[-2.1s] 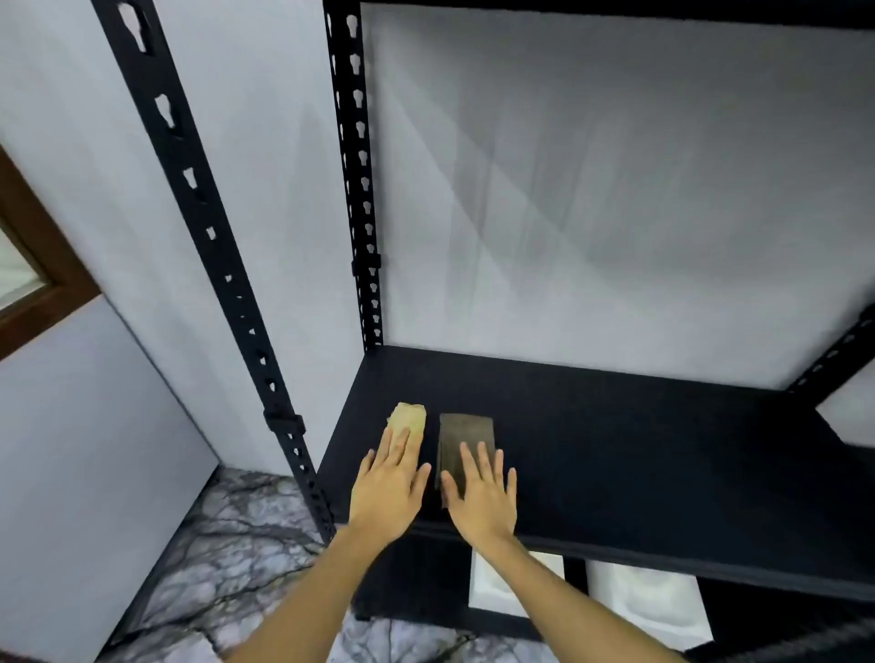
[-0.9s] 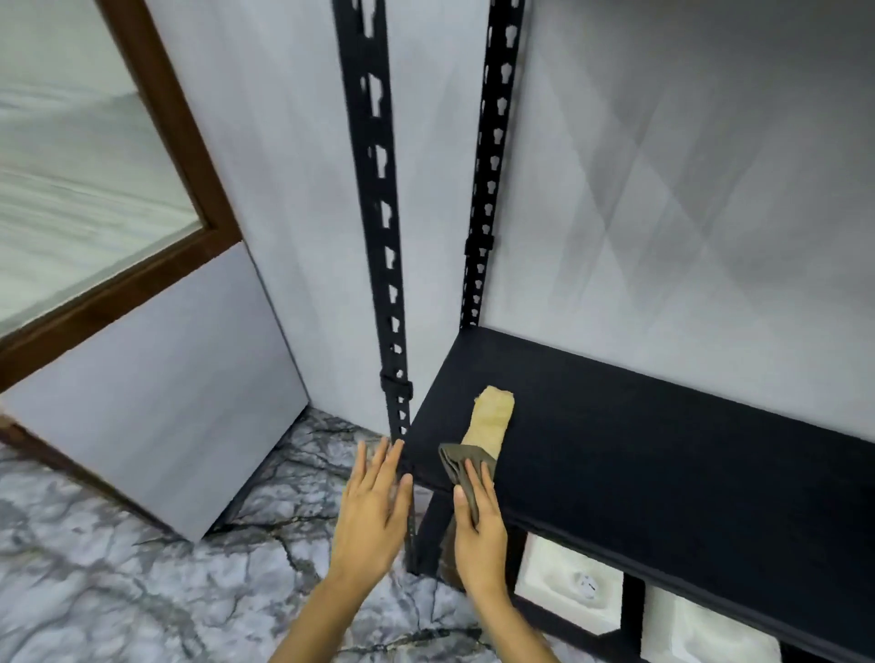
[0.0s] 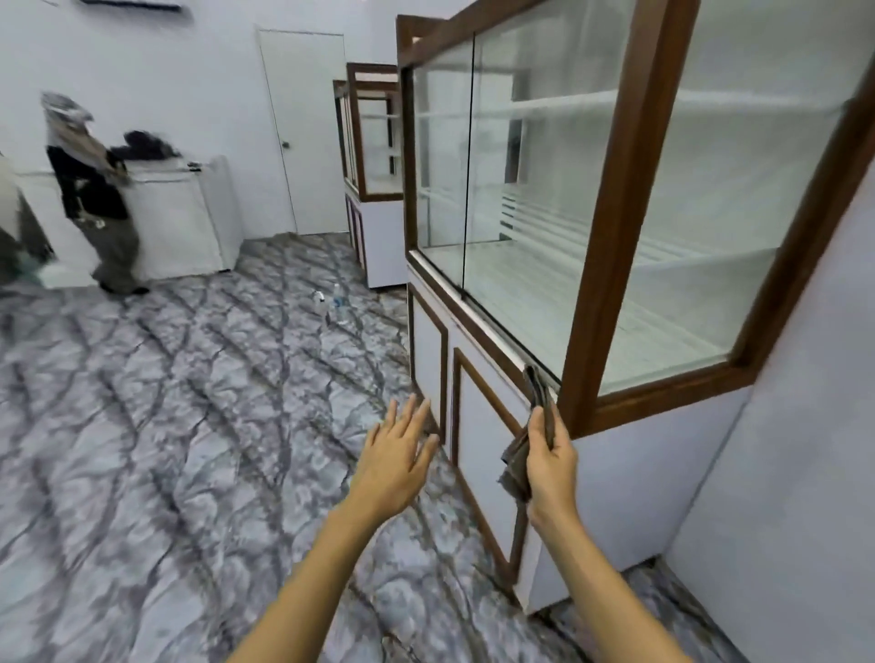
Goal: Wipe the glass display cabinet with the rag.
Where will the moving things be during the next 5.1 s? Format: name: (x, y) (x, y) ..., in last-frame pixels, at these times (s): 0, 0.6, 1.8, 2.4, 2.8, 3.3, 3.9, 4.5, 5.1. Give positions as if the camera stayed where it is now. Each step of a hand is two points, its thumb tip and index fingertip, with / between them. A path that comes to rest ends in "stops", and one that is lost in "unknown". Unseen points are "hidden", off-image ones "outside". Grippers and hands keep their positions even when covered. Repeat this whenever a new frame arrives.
dark gray-brown rag: (529, 431) (490, 277) (592, 81) (621, 32) (637, 33) (616, 60) (626, 73) (592, 48) (546, 62)
left hand: (433, 428)/(423, 389) (430, 275)/(431, 251) (491, 133)/(515, 108) (548, 76)/(551, 40) (548, 76)/(550, 41) (555, 74)/(553, 38) (549, 75)/(549, 45) (504, 73)/(502, 47) (502, 72)/(504, 44)
right hand: (524, 403)/(528, 394) (493, 265)/(515, 259) (562, 74)/(595, 47) (592, 23)/outside (606, 26)/outside (594, 50)/(617, 2) (605, 51)/(637, 5) (575, 26)/outside (529, 46)/(543, 13)

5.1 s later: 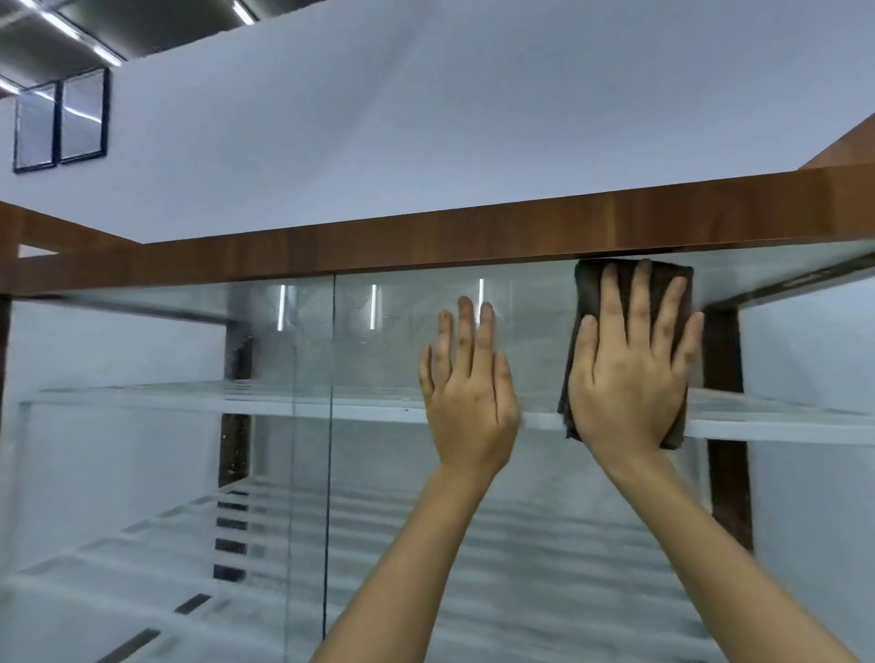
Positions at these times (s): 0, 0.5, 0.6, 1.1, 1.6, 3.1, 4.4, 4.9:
dark gray-brown rag: (630, 351) (517, 355) (465, 386) (389, 373) (386, 358) (438, 424) (639, 616) (756, 651)
left hand: (494, 355)/(478, 306) (348, 355)/(338, 308) (345, 356)/(333, 308) (308, 358)/(304, 319) (294, 369)/(306, 327) (335, 391)/(339, 346) (494, 507)/(472, 447) (616, 529)/(584, 463)
right hand: (596, 321)/(625, 274) (478, 333)/(502, 289) (435, 368)/(446, 321) (362, 369)/(366, 324) (360, 347)/(357, 303) (412, 407)/(425, 362) (596, 592)/(595, 530) (724, 627)/(726, 561)

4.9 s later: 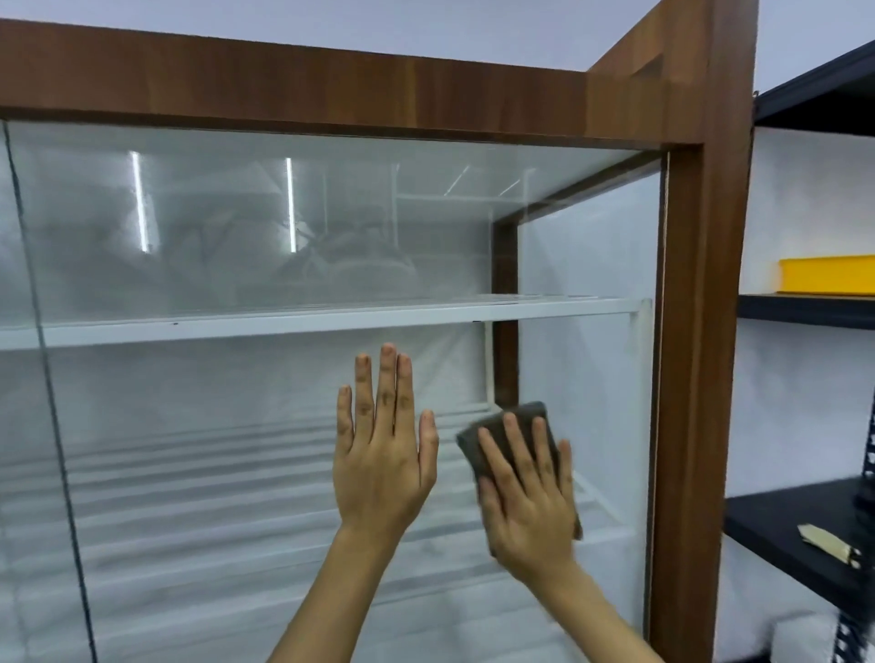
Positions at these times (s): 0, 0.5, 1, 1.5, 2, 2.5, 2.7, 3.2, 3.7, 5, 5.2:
dark gray-brown rag: (518, 474) (548, 481) (586, 482) (557, 535) (458, 524) (350, 545) (444, 525) (369, 588) (240, 590) outside outside
left hand: (422, 411)/(393, 357) (434, 425)/(399, 373) (486, 466)/(469, 413) (478, 477)/(465, 423) (372, 520)/(350, 467) (263, 521)/(235, 471) (265, 522)/(235, 471) (96, 594)/(53, 539) (68, 628)/(60, 560) outside/(91, 624) outside/(128, 652)
right hand: (499, 465)/(502, 416) (513, 472)/(518, 424) (562, 466)/(585, 421) (524, 526)/(540, 482) (444, 520)/(454, 473) (321, 552)/(328, 500) (416, 514)/(433, 467) (349, 558)/(364, 512) (224, 576)/(237, 522) outside/(154, 647) outside

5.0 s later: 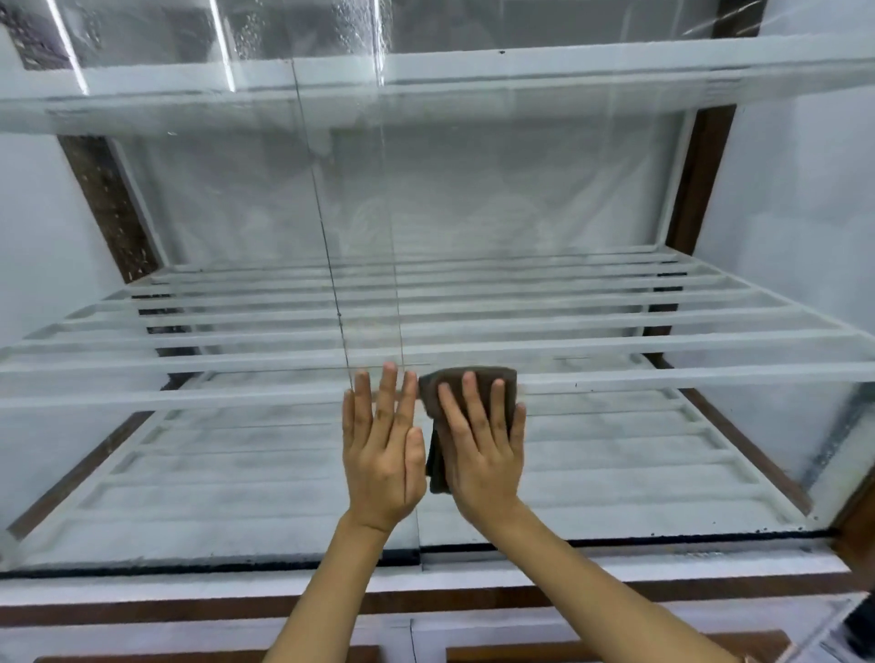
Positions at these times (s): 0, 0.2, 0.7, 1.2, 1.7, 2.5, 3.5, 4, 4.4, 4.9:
dark gray-brown rag: (469, 425) (481, 511) (487, 531) (555, 508) (588, 447) (795, 360) outside outside (836, 486) (828, 497)
left hand: (413, 425)/(410, 371) (432, 446)/(426, 399) (436, 441)/(425, 398) (488, 455)/(476, 415) (490, 455)/(477, 414) (616, 414)/(608, 369) (739, 403)/(736, 353) (729, 398)/(734, 353) (725, 398)/(734, 354) (715, 417)/(722, 376)
right hand: (440, 437)/(445, 399) (478, 511)/(455, 485) (495, 532)/(463, 512) (556, 505)/(545, 480) (567, 449)/(571, 419) (777, 348)/(822, 307) (864, 388)/outside (861, 415)/outside (815, 481)/(848, 445) (779, 498)/(813, 460)

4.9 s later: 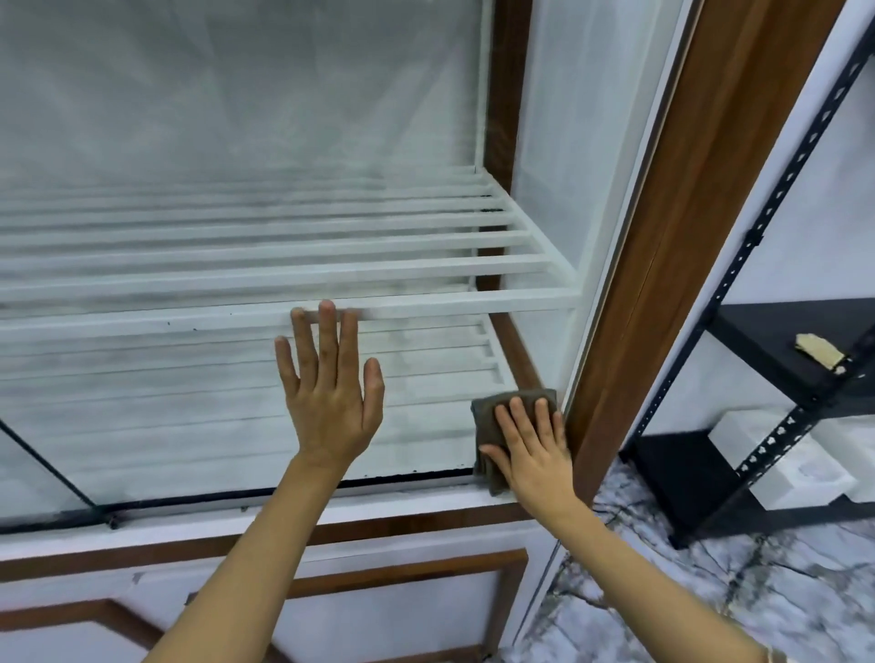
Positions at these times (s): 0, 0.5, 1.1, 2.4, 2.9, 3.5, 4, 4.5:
dark gray-brown rag: (514, 435) (436, 454) (438, 457) (409, 447) (374, 441) (197, 461) (92, 453) (221, 375)
left hand: (365, 359)/(336, 313) (346, 390)/(321, 349) (348, 392)/(320, 350) (341, 401)/(324, 352) (199, 428)/(166, 383) (82, 436)/(38, 382) outside (75, 402)/(5, 344)
right hand: (481, 437)/(500, 399) (417, 478)/(430, 428) (420, 467)/(442, 410) (376, 451)/(407, 397) (340, 442)/(366, 396) (194, 469)/(170, 426) (94, 460)/(51, 413) (221, 356)/(258, 313)

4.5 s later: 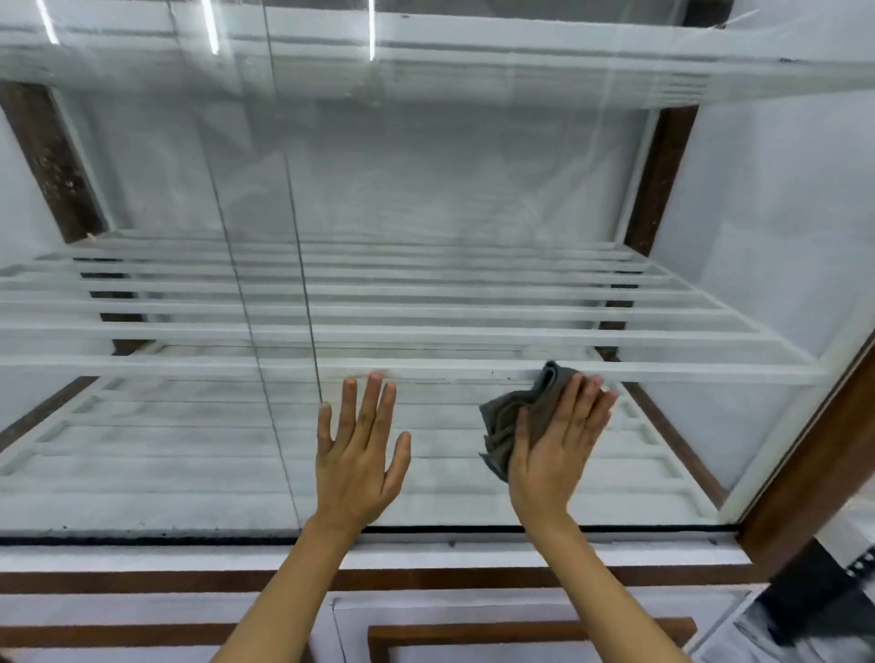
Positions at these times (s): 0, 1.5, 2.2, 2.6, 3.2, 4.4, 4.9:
dark gray-brown rag: (528, 417) (306, 271) (177, 194) (15, 122) outside outside outside
left hand: (400, 429)/(380, 378) (194, 277)/(211, 231) (166, 112)/(139, 86) outside outside outside outside
right hand: (521, 400)/(573, 368) (297, 275)/(292, 208) (96, 166)/outside (84, 46)/(35, 19) outside outside outside

